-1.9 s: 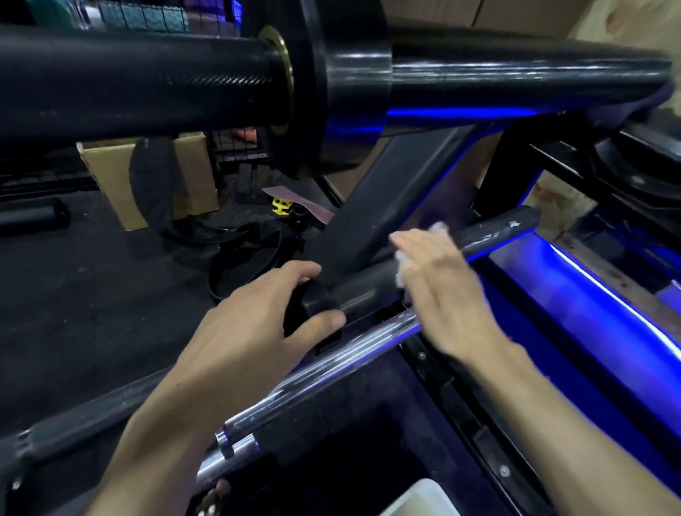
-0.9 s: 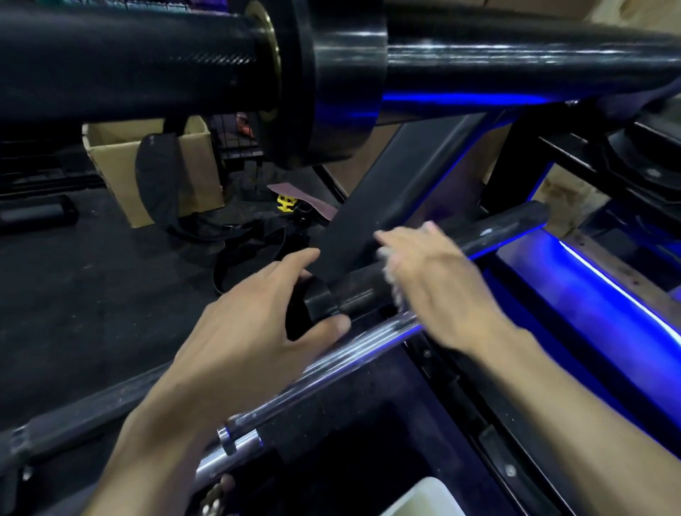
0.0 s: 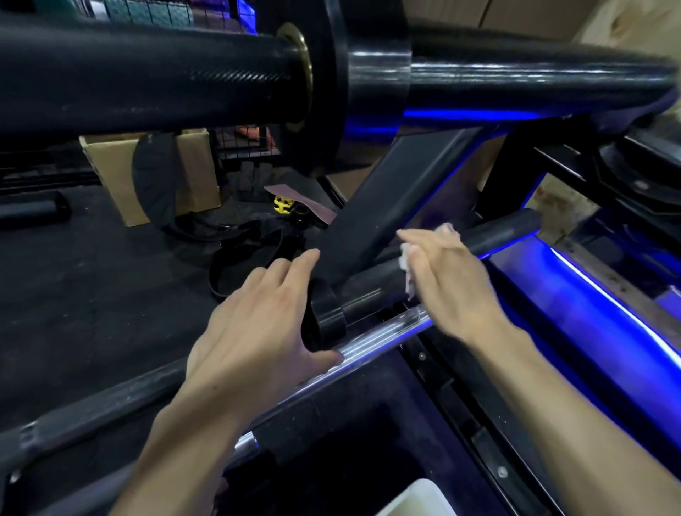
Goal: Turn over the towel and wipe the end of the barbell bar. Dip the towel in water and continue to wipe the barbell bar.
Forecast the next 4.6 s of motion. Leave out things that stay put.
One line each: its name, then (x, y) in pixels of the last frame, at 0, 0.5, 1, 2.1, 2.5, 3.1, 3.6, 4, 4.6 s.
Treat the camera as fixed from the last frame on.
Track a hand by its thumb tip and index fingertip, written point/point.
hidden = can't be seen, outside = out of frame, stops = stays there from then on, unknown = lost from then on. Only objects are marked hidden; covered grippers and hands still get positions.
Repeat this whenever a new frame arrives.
grey and purple towel: (409, 264) (383, 250) (357, 293) (470, 347) (506, 401) outside outside outside outside
black barbell: (327, 313) (324, 312) (328, 314) (313, 310) stops
left hand: (354, 343)/(314, 226) (350, 348)/(307, 215) (356, 354)/(313, 230) (458, 388)/(427, 369) (460, 364)/(471, 379) (483, 492)/(474, 495) outside outside outside
right hand: (423, 248)/(407, 259) (356, 289)/(341, 283) (373, 268)/(348, 260) (498, 310)/(446, 313) (504, 369)/(476, 348) (543, 505)/(509, 493) outside outside outside

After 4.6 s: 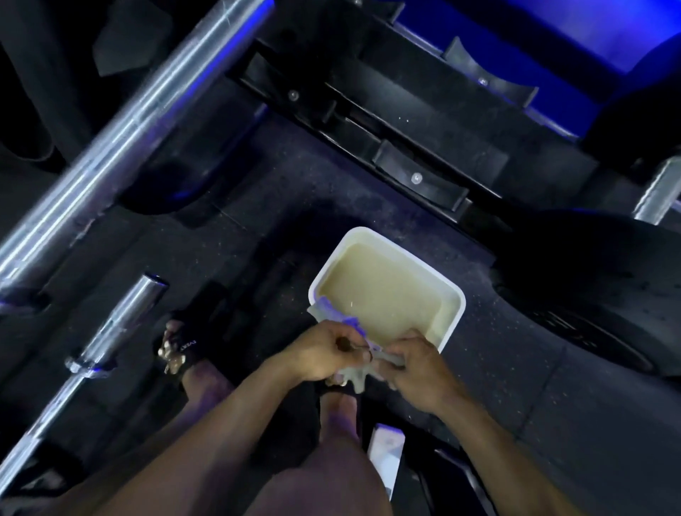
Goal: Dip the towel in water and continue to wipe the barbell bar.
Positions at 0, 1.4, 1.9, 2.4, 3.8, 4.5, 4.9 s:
grey and purple towel: (364, 365) (383, 355) (336, 441) hidden hidden hidden hidden
pale grey-green towel: (334, 314) (327, 314) (244, 214) hidden outside outside outside
left hand: (369, 356)/(368, 357) (322, 309)/(329, 303) (196, 148)/(213, 106) unknown
right hand: (375, 366)/(382, 377) (379, 325)/(371, 310) (280, 147)/(268, 160) unknown

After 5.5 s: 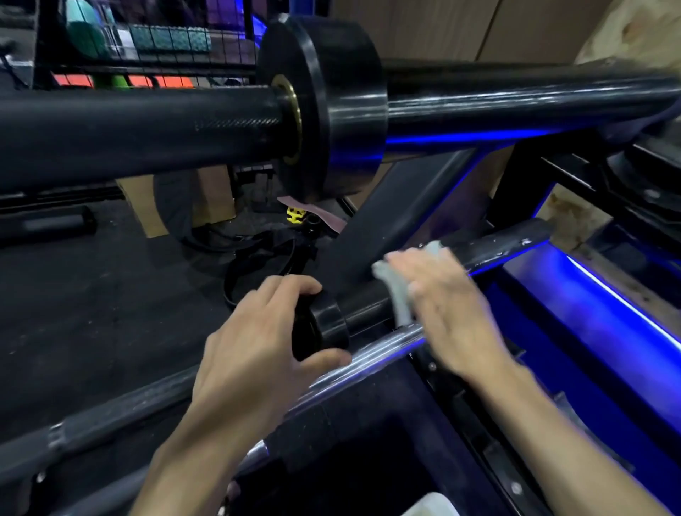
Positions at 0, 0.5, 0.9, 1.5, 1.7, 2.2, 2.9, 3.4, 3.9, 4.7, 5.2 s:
pale grey-green towel: (396, 285) (415, 263) (363, 293) (387, 288) (400, 272) (381, 287) (504, 236) (467, 250) (466, 251) (495, 234) (492, 239)
black barbell: (326, 323) (328, 321) (325, 323) (325, 319) (325, 312) (340, 311) (301, 325) (305, 315) (306, 319) (297, 324) (298, 321)
left hand: (358, 350)/(324, 278) (362, 348)/(328, 272) (363, 346)/(312, 254) (359, 345)/(332, 291) (358, 325)/(334, 265) (390, 303)/(365, 258) (405, 320)/(392, 307) (449, 276)/(426, 250) (451, 274)/(424, 266) (416, 315)/(411, 276) (415, 315)/(426, 276)
right hand: (411, 275)/(395, 277) (422, 265)/(411, 266) (384, 292)/(367, 275) (412, 292)/(390, 276) (411, 276)/(394, 280) (395, 290)/(375, 263) (512, 233)/(501, 216) (482, 265)/(471, 234) (486, 249)/(466, 240) (510, 226)/(490, 230) (505, 240)/(489, 225)

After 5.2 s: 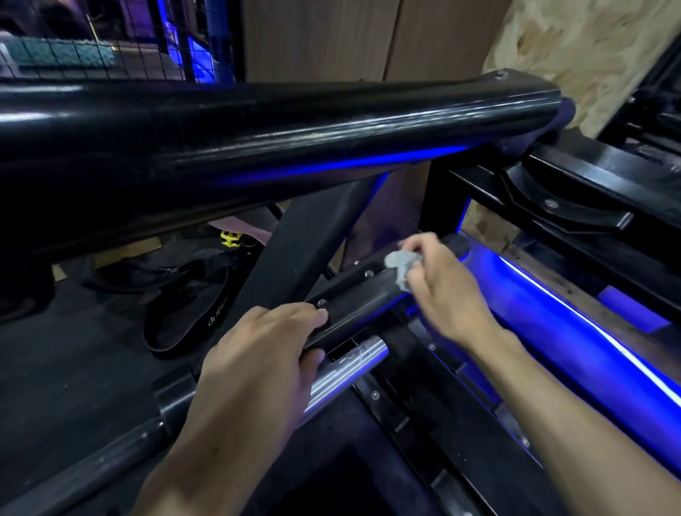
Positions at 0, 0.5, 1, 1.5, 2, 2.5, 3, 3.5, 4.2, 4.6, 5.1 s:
pale grey-green towel: (403, 265) (376, 268) (366, 288) (416, 248) (436, 245) (371, 270) (381, 279) (386, 280) (335, 299) (353, 285) (403, 255)
left hand: (319, 369)/(326, 323) (323, 383)/(316, 325) (328, 361)/(331, 321) (315, 374)/(331, 332) (307, 371)/(333, 333) (307, 372)/(331, 333) (307, 374)/(329, 332) (307, 370)/(329, 332) (312, 376)/(321, 324) (311, 386)/(326, 323) (328, 342)/(312, 300)
right hand: (415, 266)/(400, 248) (381, 265)/(369, 268) (377, 289)/(359, 275) (406, 259)/(397, 273) (454, 231)/(426, 237) (386, 270)/(374, 258) (402, 267)/(389, 255) (413, 285)/(390, 252) (355, 318)/(328, 288) (375, 294)/(346, 280) (418, 265)/(394, 250)

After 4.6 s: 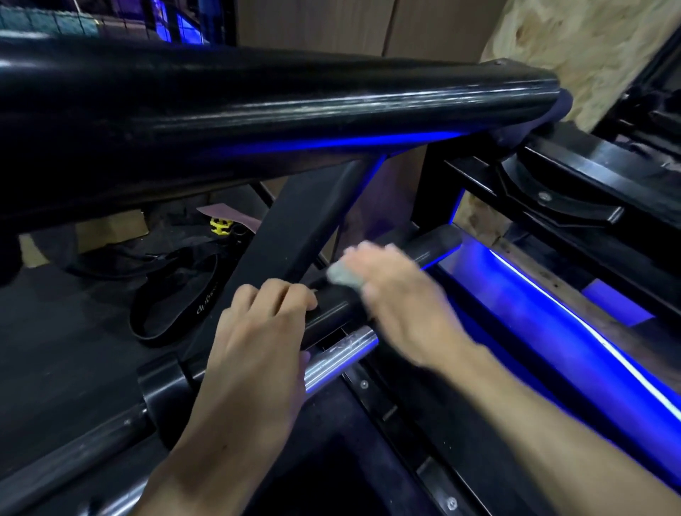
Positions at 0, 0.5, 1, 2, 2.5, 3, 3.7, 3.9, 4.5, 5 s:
pale grey-green towel: (345, 273) (396, 245) (379, 255) (365, 265) (381, 253) (322, 288) (342, 279) (417, 238) (357, 264) (412, 237)
black barbell: (166, 395) (163, 390) (160, 388) (151, 386) (152, 385) (154, 385) (163, 392) stops
left hand: (300, 375)/(316, 311) (319, 330)/(303, 288) (301, 342)/(306, 318) (309, 338)/(302, 285) (310, 339)/(312, 285) (310, 334)/(316, 269) (327, 321)/(314, 288) (329, 309)/(319, 290) (323, 296)/(330, 278) (348, 320)/(332, 288)
right hand: (366, 284)/(338, 269) (411, 255)/(387, 240) (402, 275)/(385, 249) (380, 274)/(353, 261) (389, 253)/(375, 248) (333, 310)/(317, 286) (350, 311)/(344, 273) (421, 252)/(424, 231) (363, 301)/(360, 257) (422, 261)/(425, 228)

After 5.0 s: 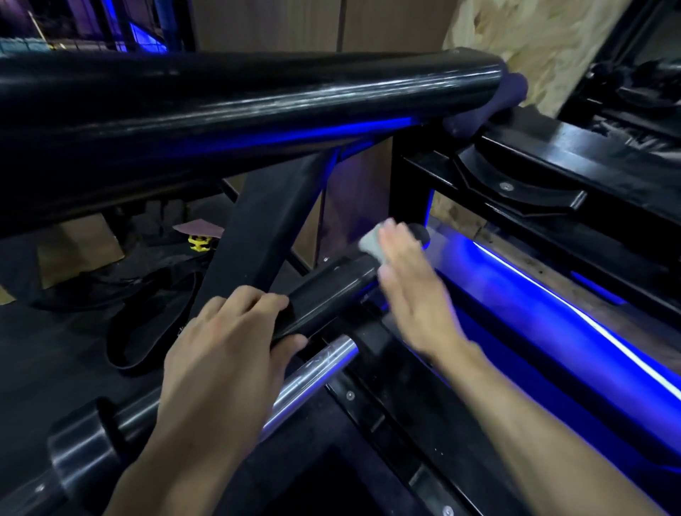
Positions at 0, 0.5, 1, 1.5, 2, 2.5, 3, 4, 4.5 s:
pale grey-green towel: (372, 241) (389, 230) (396, 224) (398, 233) (359, 266) (357, 292) (391, 238) (355, 257) hidden
left hand: (302, 340)/(285, 306) (298, 334)/(284, 305) (303, 335)/(288, 302) (301, 336)/(287, 305) (301, 335)/(285, 305) (299, 335)/(285, 306) (295, 324)/(293, 306) (284, 372)/(286, 326) (275, 329)/(288, 289)
right hand: (384, 267)/(387, 231) (396, 249)/(399, 229) (404, 229)/(398, 216) (406, 225)/(393, 221) (363, 261)/(354, 254) (367, 287)/(352, 261) (418, 249)/(389, 231) (374, 282)/(353, 253) unknown

